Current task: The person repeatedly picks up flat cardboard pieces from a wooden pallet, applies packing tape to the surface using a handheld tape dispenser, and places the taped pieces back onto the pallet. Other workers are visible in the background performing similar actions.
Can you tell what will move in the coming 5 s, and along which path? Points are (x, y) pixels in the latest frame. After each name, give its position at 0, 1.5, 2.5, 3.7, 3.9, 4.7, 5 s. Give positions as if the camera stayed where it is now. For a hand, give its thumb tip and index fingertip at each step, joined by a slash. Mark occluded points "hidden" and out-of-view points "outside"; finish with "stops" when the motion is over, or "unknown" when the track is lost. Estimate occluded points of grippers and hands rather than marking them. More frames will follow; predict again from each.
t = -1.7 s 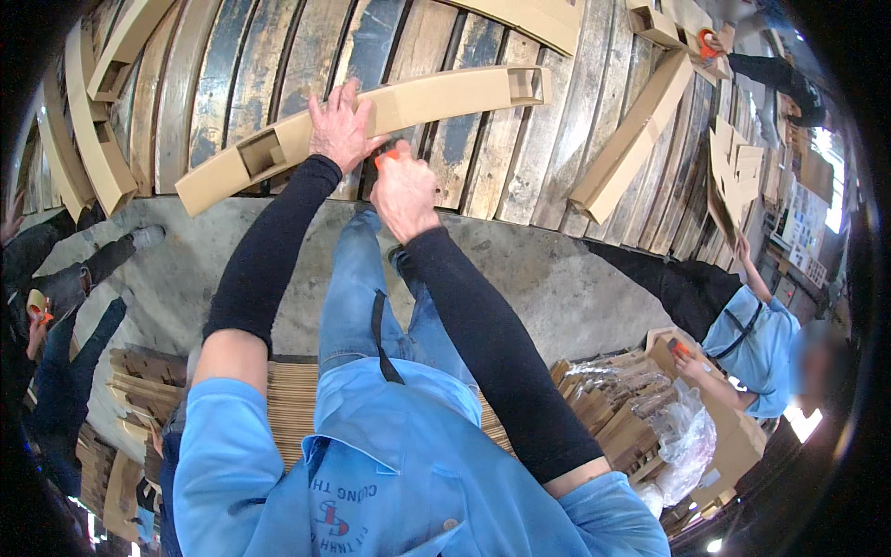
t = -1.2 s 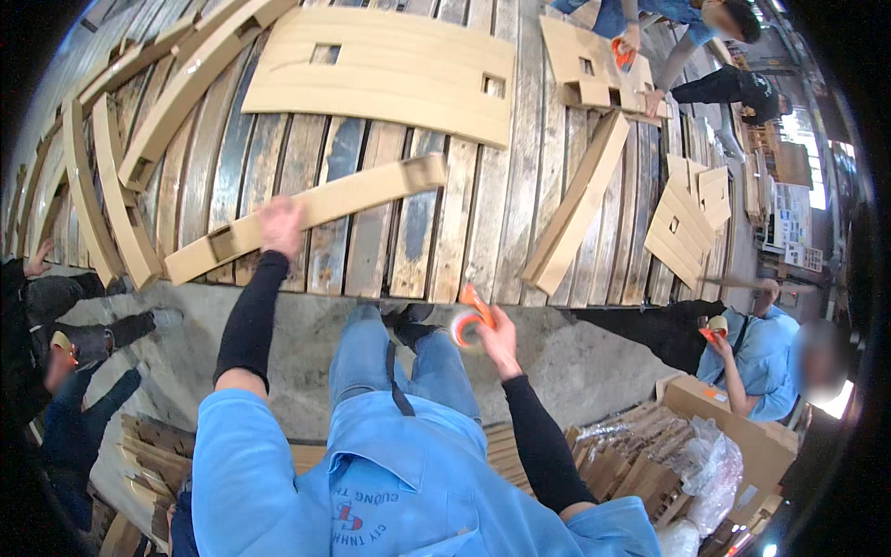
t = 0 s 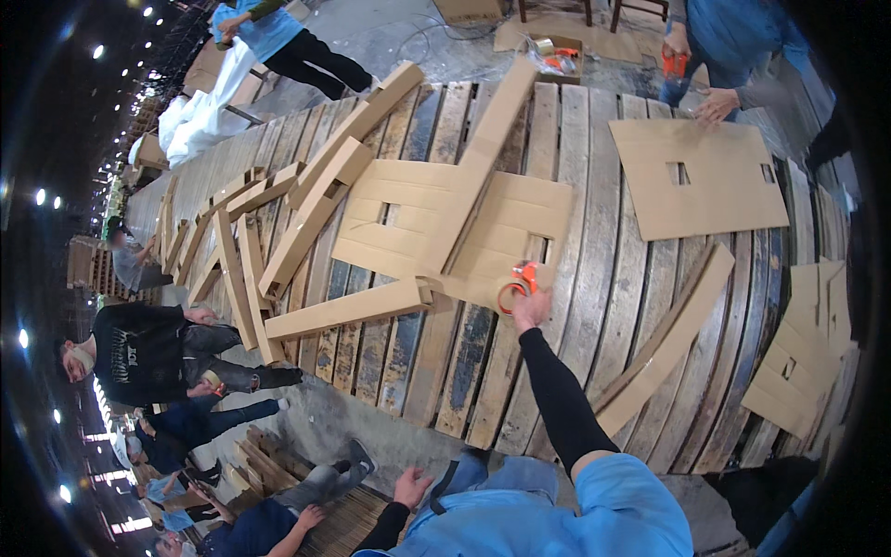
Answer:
orange tape dispenser: (519, 285) (556, 381) outside (561, 494) (565, 488) (520, 396) (519, 394)
creased cardboard piece with cutouts: (452, 230) (452, 230) (537, 397) (492, 355) (490, 368) (500, 360) (499, 379)
left hand: (430, 480)/(418, 472) (482, 450)/(472, 440) (446, 462)/(445, 461) (509, 425)/(508, 417) (510, 426)/(504, 423) (474, 362)/(449, 346) (486, 415)/(470, 388)
right hand: (514, 290)/(529, 287) (561, 382)/(557, 375) outside (563, 489)/(559, 476) (563, 484)/(562, 470) (520, 398)/(522, 385) (519, 398)/(521, 383)

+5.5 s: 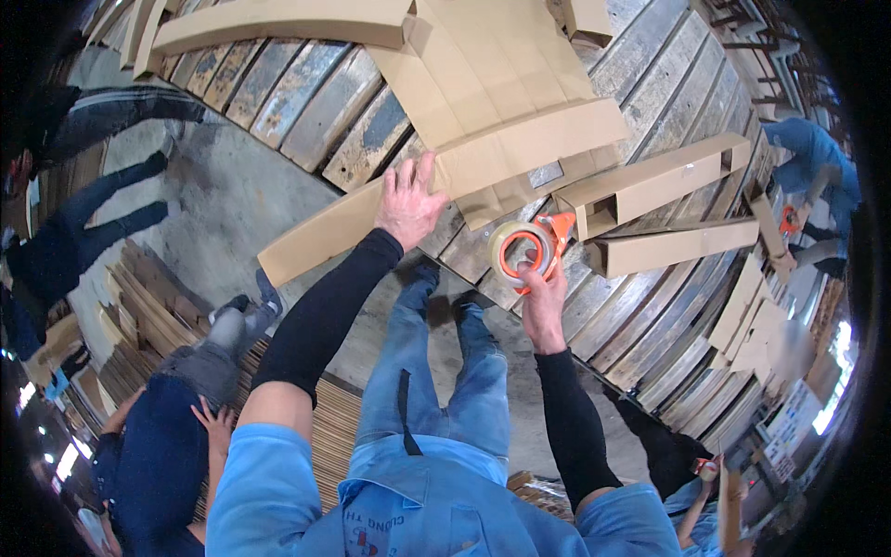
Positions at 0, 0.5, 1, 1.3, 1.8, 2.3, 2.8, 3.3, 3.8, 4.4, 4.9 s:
orange tape dispenser: (530, 248) (480, 125) (503, 177) (515, 183) (523, 201) (528, 183) (497, 225) (542, 276) (531, 238) (543, 249) (614, 356)
creased cardboard piece with cutouts: (445, 174) (454, 176) (458, 178) (461, 181) (474, 186) (499, 191) (483, 215) (502, 255) (529, 272) (550, 288) (565, 227)
left hand: (439, 206)/(435, 199) (478, 197)/(462, 191) (480, 201)/(465, 189) (484, 187)/(495, 158) (482, 186)/(478, 156) (477, 205)/(476, 158) (447, 226)/(445, 183) (477, 244)/(468, 212) (491, 223)/(486, 208) (510, 229)/(489, 210) (471, 156)/(462, 128)
right hand: (522, 264)/(538, 235) (490, 147)/(492, 121) (509, 195)/(509, 181) (518, 207)/(515, 188) (527, 233)/(525, 202) (529, 213)/(526, 188) (506, 261)/(499, 231) (546, 302)/(541, 276) (538, 271)/(532, 245) (531, 268)/(531, 262) (618, 363)/(624, 341)

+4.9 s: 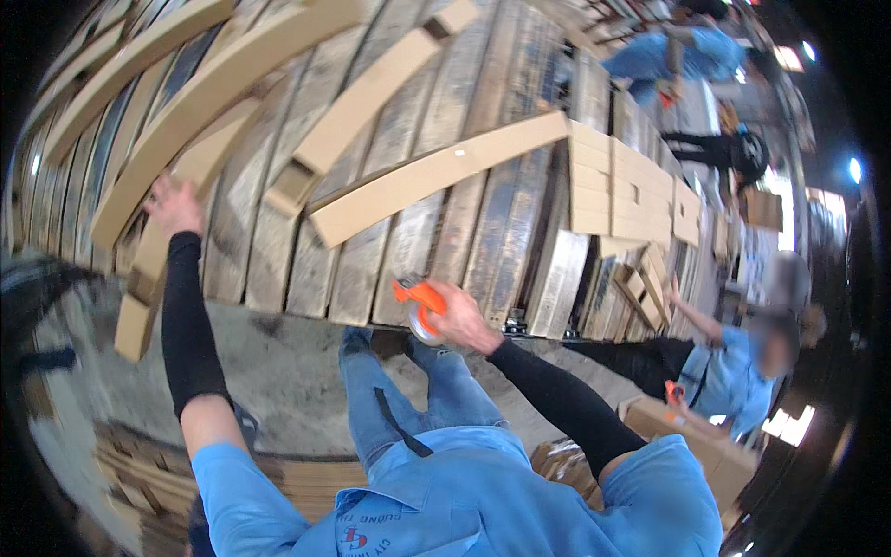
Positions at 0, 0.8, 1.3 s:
orange tape dispenser: (422, 308) (558, 346) (576, 346)
creased cardboard piece with cutouts: (174, 216) (468, 185) (468, 185)
left hand: (204, 200)/(189, 182) (556, 259)/(550, 238) (612, 241)/(617, 211)
right hand: (430, 312)/(428, 286) (563, 342)/(546, 328) (577, 339)/(572, 331)

